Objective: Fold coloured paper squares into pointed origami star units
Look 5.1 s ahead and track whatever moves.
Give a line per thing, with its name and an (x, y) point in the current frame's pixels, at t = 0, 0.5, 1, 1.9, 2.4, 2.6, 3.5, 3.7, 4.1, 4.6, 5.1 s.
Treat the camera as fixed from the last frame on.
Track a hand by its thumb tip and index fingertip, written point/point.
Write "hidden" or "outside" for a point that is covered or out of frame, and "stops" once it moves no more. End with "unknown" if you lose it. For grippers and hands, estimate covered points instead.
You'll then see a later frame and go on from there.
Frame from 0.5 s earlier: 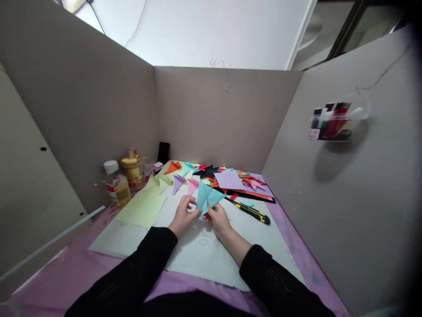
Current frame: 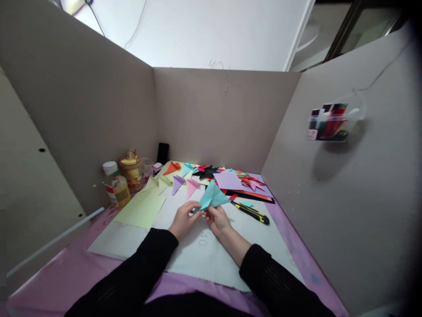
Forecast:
light blue folded origami paper: (212, 196) (213, 196) (216, 195) (210, 197) (207, 197) (205, 198) (190, 200) (190, 201) (201, 194) (192, 190) (191, 190)
left hand: (202, 212)/(203, 207) (202, 209)/(202, 209) (203, 213)/(202, 218) (200, 209)/(198, 213) (198, 206)/(196, 211) (197, 205)/(195, 210) (191, 200)/(190, 199) (183, 194)/(183, 197) (196, 204)/(194, 207) (193, 201)/(189, 209) (193, 202)/(190, 208)
right hand: (207, 203)/(206, 204) (204, 206)/(206, 210) (203, 206)/(206, 212) (201, 209)/(202, 214) (197, 213)/(199, 216) (196, 215)/(198, 217) (195, 217)/(199, 220) (196, 218)/(202, 221) (202, 209)/(204, 215) (199, 214)/(203, 219) (199, 212)/(203, 217)

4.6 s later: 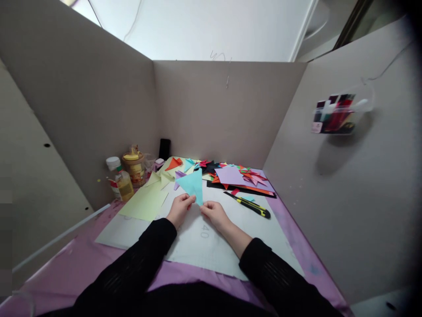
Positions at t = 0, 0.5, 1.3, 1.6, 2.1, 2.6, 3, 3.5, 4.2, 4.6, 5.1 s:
light blue folded origami paper: (193, 185) (193, 185) (192, 185) (186, 183) (202, 197) (198, 209) (192, 197) (204, 197) (203, 200) (205, 194) (206, 192)
left hand: (195, 196)/(191, 203) (195, 196)/(192, 203) (197, 197)/(198, 197) (192, 194)/(191, 195) (193, 194)/(191, 190) (199, 203)/(196, 194) (190, 193)/(187, 191) (192, 195)/(193, 191) (196, 203)/(198, 197) (195, 201)/(195, 198) (193, 199)/(192, 196)
right hand: (201, 208)/(205, 213) (201, 206)/(205, 211) (201, 209)/(205, 212) (202, 208)/(204, 211) (205, 206)/(207, 203) (208, 205)/(208, 201) (205, 207)/(200, 195) (212, 199)/(209, 195) (209, 203)/(207, 199) (212, 200)/(211, 197) (212, 199)/(213, 198)

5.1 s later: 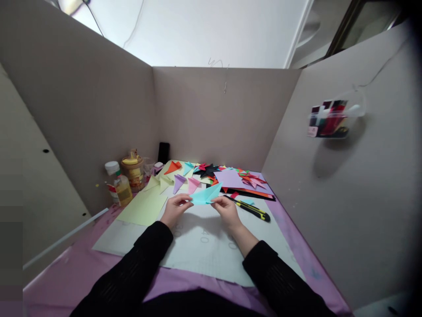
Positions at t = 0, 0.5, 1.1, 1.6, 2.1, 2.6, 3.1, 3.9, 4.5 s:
light blue folded origami paper: (206, 195) (207, 193) (208, 193) (204, 197) (204, 196) (212, 194) (206, 198) (198, 204) (199, 207)
left hand: (193, 203)/(192, 200) (195, 204)/(192, 204) (194, 198)/(188, 197) (202, 209)/(196, 195) (200, 206)/(197, 200) (200, 205)/(195, 201) (203, 210)/(198, 197) (200, 206)/(197, 200) (197, 202)/(193, 203)
right hand: (212, 203)/(212, 202) (213, 200)/(215, 200) (216, 195)/(223, 196) (211, 199)/(218, 199) (210, 200)/(218, 198) (209, 200)/(219, 194) (204, 205)/(212, 196) (206, 205)/(210, 200) (204, 207)/(207, 212)

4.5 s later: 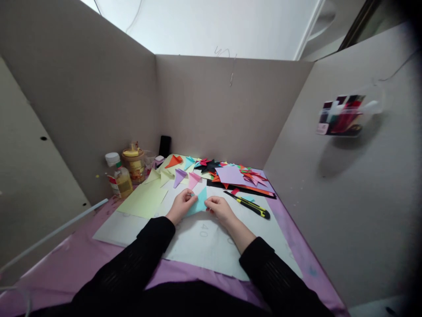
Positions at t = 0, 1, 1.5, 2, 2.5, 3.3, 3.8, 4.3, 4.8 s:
light blue folded origami paper: (199, 202) (198, 199) (200, 194) (201, 194) (213, 189) (196, 199) (205, 199) (208, 204) (204, 193)
left hand: (197, 196)/(193, 197) (196, 194)/(192, 194) (203, 204)/(198, 195) (203, 205)/(199, 196) (201, 207)/(197, 198) (192, 194)/(190, 186) (195, 197)/(194, 191) (195, 196)/(194, 195) (189, 191)/(189, 189)
right hand: (204, 202)/(207, 207) (207, 201)/(209, 206) (203, 203)/(207, 207) (208, 196)/(206, 206) (221, 190)/(218, 196) (202, 210)/(204, 189) (213, 197)/(216, 184) (221, 189)/(217, 194) (210, 194)/(205, 196)

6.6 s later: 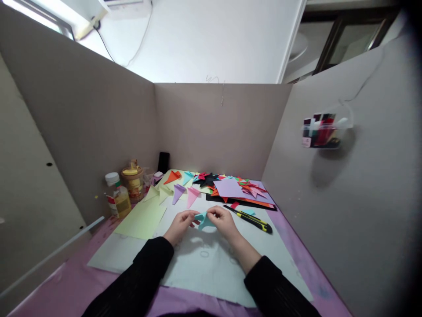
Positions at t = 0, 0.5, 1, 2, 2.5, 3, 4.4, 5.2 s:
light blue folded origami paper: (204, 220) (201, 221) (202, 223) (204, 205) (205, 218) (204, 205) (200, 204) (200, 203)
left hand: (196, 214)/(201, 216) (199, 218)/(201, 216) (201, 222)/(203, 219) (200, 218)/(199, 214) (201, 220)/(204, 217) (201, 221)/(203, 218) (198, 218)/(200, 217) (198, 218)/(201, 217)

